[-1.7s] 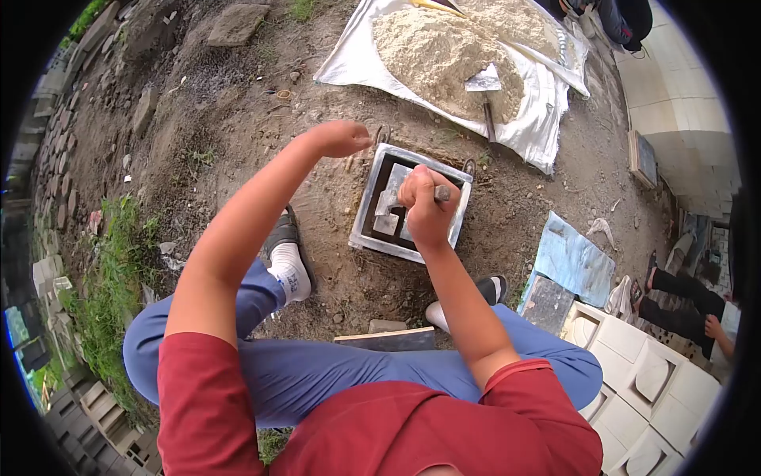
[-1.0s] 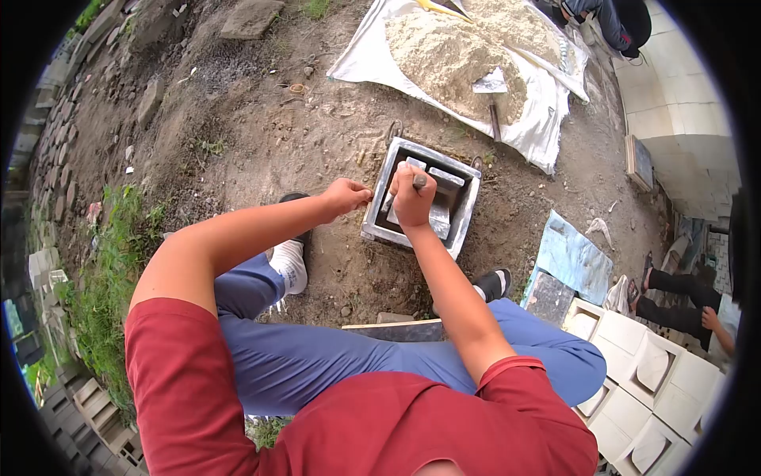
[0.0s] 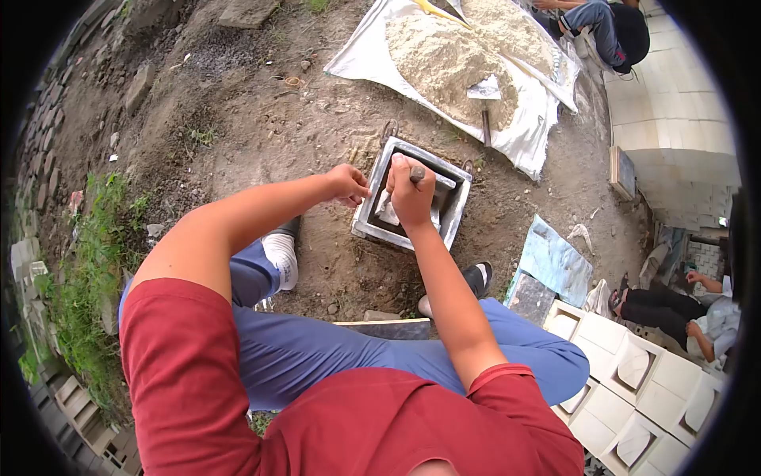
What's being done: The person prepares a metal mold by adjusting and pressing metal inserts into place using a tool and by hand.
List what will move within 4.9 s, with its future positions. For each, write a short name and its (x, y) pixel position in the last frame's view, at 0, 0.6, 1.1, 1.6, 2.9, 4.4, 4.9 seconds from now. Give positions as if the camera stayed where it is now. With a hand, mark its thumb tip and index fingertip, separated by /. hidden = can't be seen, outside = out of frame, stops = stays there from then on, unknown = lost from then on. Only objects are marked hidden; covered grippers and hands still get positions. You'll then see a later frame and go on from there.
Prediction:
metal hand tamper with rod handle: (404, 186) (400, 192) (408, 195) (398, 199) (404, 187) (400, 193) (399, 201)
left hand: (371, 194)/(367, 190) (372, 193)/(368, 190) (372, 195)/(368, 192) (370, 190)/(367, 187) (367, 194)/(353, 178) (370, 194)/(369, 192) (372, 195)/(370, 192)
right hand: (396, 157)/(397, 180) (393, 167)/(394, 193) (406, 171)/(402, 196) (387, 178)/(384, 201) (395, 159)/(393, 186) (389, 171)/(389, 193) (390, 178)/(393, 196)

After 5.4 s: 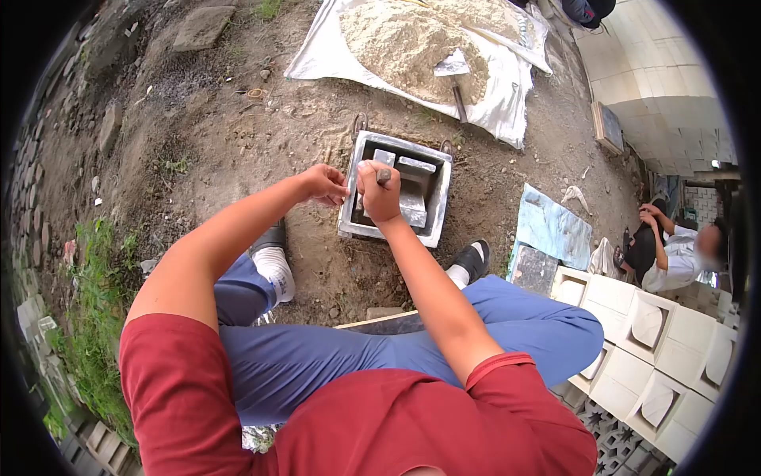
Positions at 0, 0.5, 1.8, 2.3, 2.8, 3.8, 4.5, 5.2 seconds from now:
right hand: (363, 163)/(366, 187) (368, 162)/(371, 184) (373, 145)/(378, 169) (374, 149)/(375, 172) (375, 157)/(377, 179) (363, 177)/(363, 195) (378, 170)/(379, 193) (379, 164)/(383, 188)

